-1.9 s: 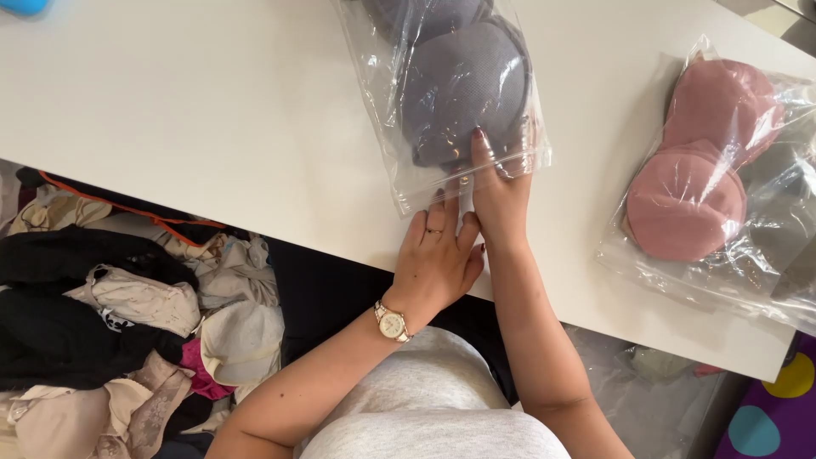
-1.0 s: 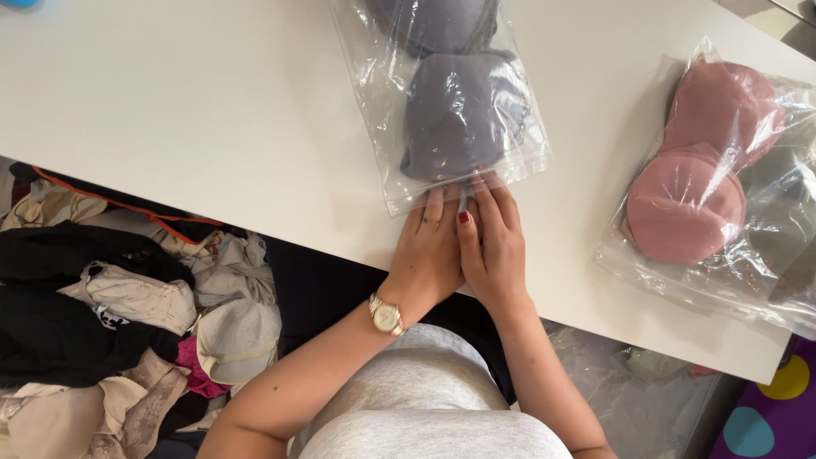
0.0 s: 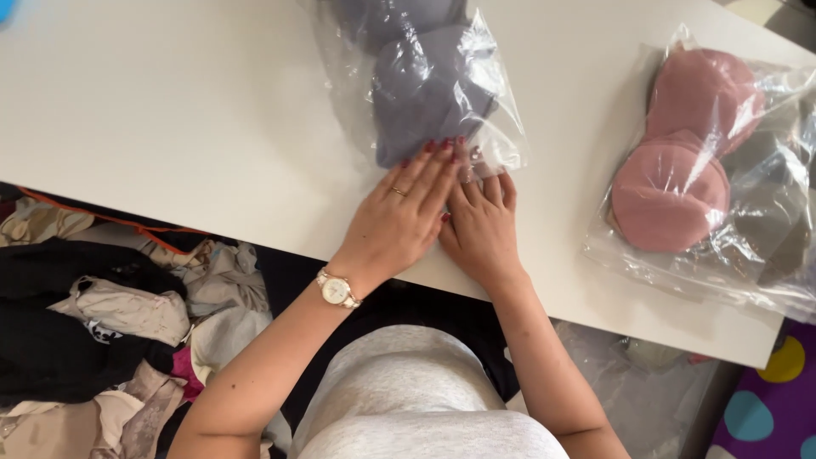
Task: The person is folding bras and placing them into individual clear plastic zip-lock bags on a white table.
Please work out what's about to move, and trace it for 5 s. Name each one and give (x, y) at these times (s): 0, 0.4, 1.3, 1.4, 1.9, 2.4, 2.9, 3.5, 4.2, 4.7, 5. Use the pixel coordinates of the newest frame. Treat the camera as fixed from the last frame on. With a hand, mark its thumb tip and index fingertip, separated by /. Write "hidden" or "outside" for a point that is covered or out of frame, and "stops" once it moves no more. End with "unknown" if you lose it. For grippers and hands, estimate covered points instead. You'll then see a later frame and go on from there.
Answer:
grey-purple bra in clear zip bag: (418, 51) (428, 59) stops
left hand: (444, 211)/(460, 162) (454, 226)/(451, 166) stops
right hand: (443, 218)/(442, 161) (447, 223)/(460, 170) (513, 189)/(514, 158) (513, 188)/(515, 157) (512, 191)/(505, 171) (527, 194)/(542, 159) (532, 190)/(516, 174) (539, 190)/(551, 184) (568, 178)/(582, 159) (519, 181)/(518, 158) (511, 180)/(515, 158)

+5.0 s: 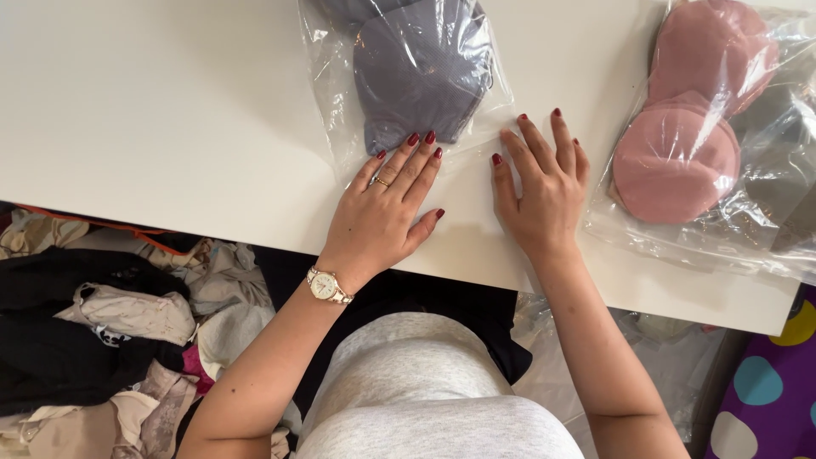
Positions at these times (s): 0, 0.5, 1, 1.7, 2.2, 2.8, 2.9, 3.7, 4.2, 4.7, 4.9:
grey-purple bra in clear zip bag: (408, 31) (405, 23) (403, 29) (408, 29) (407, 31) (408, 33) (408, 33) (405, 28) (408, 32) (401, 17) (399, 12)
left hand: (440, 209)/(440, 156) (439, 210)/(439, 156) (470, 217)/(462, 164) (459, 213)/(455, 169) (427, 207)/(425, 172) (425, 210)/(426, 181) (426, 211)/(426, 181) (370, 224)/(369, 188) (382, 234)/(413, 185) (372, 227)/(379, 201) (385, 219)/(389, 192)
right hand: (502, 157)/(505, 133) (488, 165)/(487, 137) (485, 174)/(477, 143) (482, 172)/(467, 148) (485, 173)/(469, 154) (471, 179)/(452, 158) (470, 180)/(450, 160) (471, 168)/(461, 138) (460, 170)/(457, 132) (406, 192)/(391, 166) (409, 190)/(392, 166)

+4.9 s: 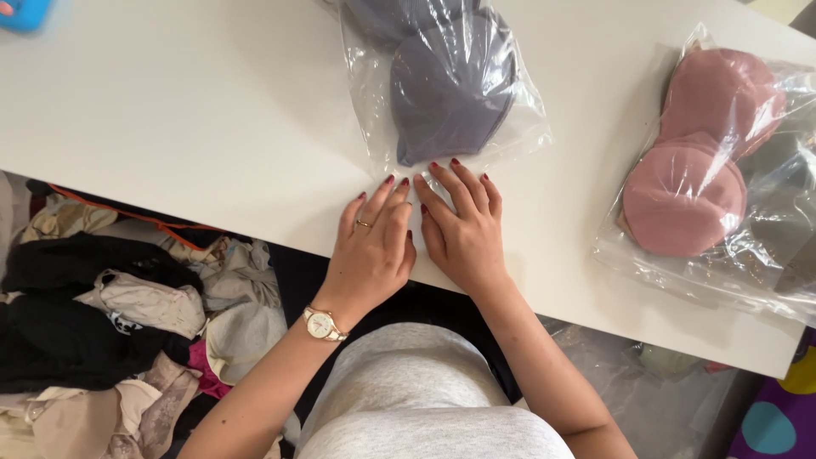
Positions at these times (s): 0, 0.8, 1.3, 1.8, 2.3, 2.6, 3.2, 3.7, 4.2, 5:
grey-purple bra in clear zip bag: (436, 43) (429, 38) (429, 45) (426, 48) (429, 61) (443, 112) (435, 110) (430, 119) (430, 98) (433, 106)
left hand: (405, 231)/(412, 206) (415, 237)/(415, 212) (411, 236)/(413, 195) (409, 235)/(415, 191) (425, 254)/(427, 208) (497, 299)/(503, 267) (460, 91)/(461, 35) (455, 92)/(453, 45) (448, 42)/outside (452, 45)/outside
right hand: (429, 206)/(415, 182) (443, 200)/(431, 179) (447, 206)/(430, 187) (445, 209)/(425, 189) (503, 184)/(505, 151) (470, 168)/(475, 117) (431, 168)/(462, 106) (426, 165)/(457, 104) (416, 177)/(443, 103) (418, 167)/(435, 104)

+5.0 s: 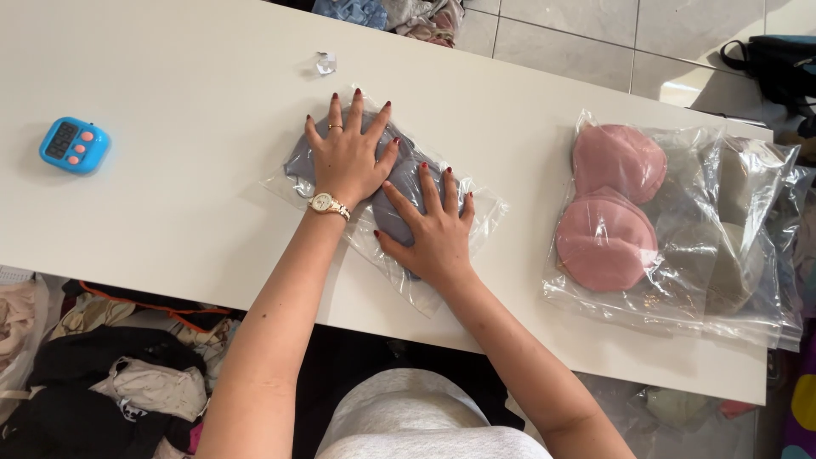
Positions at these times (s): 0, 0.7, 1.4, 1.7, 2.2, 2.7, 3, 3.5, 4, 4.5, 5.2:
grey-purple bra in clear zip bag: (386, 187) (382, 181) (388, 178) (388, 171) (380, 180) (520, 188) (697, 195) (658, 220) (634, 261) stops
empty clear zip bag: hidden hidden hidden hidden hidden hidden hidden hidden hidden (551, 419) (607, 414)
left hand: (394, 143)/(389, 110) (340, 131)/(335, 95) (377, 166)/(376, 124) (382, 162)/(381, 116) (363, 237)/(311, 216) (508, 230)/(476, 171) (645, 217)/(621, 142) (600, 293)/(610, 228) (548, 290)/(551, 244) (547, 298)/(536, 243) (550, 302)/(556, 259)
right hand: (379, 235)/(385, 186) (394, 235)/(398, 179) (370, 272)/(377, 202) (369, 281)/(384, 212) (434, 236)/(472, 188) (612, 263)/(626, 235) (787, 293)/outside (706, 288)/(738, 272) (597, 401)/(610, 391) (525, 418)/(571, 434) (619, 422)/(613, 402)

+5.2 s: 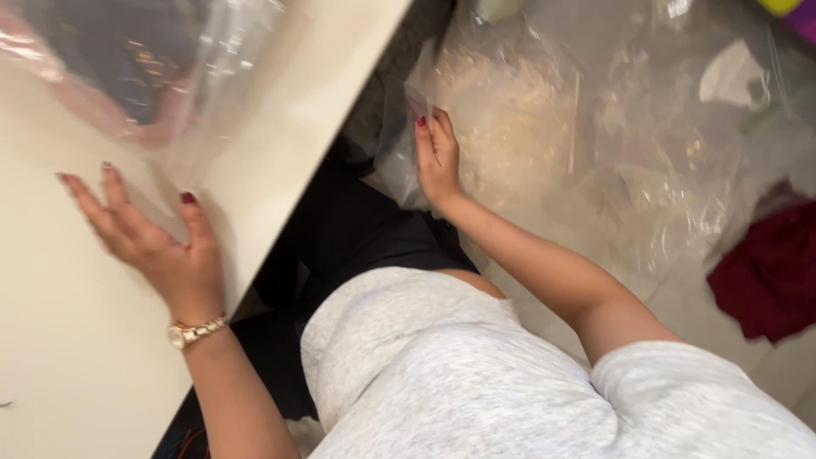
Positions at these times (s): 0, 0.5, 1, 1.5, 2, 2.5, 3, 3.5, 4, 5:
empty clear zip bag: (414, 128) (41, 342) outside outside outside outside outside stops
left hand: (183, 190)/(106, 164) (277, 310)/(152, 288) (39, 406)/outside (68, 371)/outside (2, 395)/outside (137, 380)/(34, 432) outside outside outside outside
right hand: (422, 122)/(408, 111) (127, 251)/(78, 184) (115, 362)/(28, 355) (145, 350)/(107, 320) (158, 342)/(126, 337) (152, 358)/(103, 351) (94, 390)/(38, 398) (109, 381)/(56, 380) (107, 377)/(57, 372) (84, 395)/(55, 342)

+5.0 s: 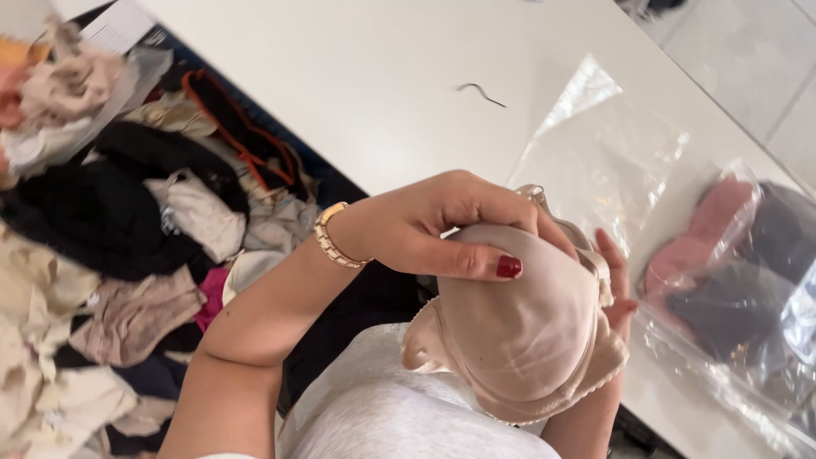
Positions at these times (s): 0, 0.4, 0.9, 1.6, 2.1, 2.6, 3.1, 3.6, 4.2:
beige padded bra: (516, 319) (513, 308) (494, 197) (495, 224) (469, 129) (462, 128) (462, 127) (460, 141) (461, 144)
left hand: (505, 268)/(527, 279) (547, 259)/(560, 291) (549, 58)/(534, 70) (497, 134)/(502, 135) (461, 80)/(428, 15) (441, 137)/(428, 79) (448, 59)/(456, 62) unknown
right hand: (530, 271)/(545, 233) (581, 377)/(556, 253) (556, 238)/(545, 250) (484, 246)/(484, 204) (514, 198)/(524, 166) (481, 205)/(502, 171) (426, 201)/(446, 174) (427, 212)/(447, 184) (428, 222)/(438, 193)

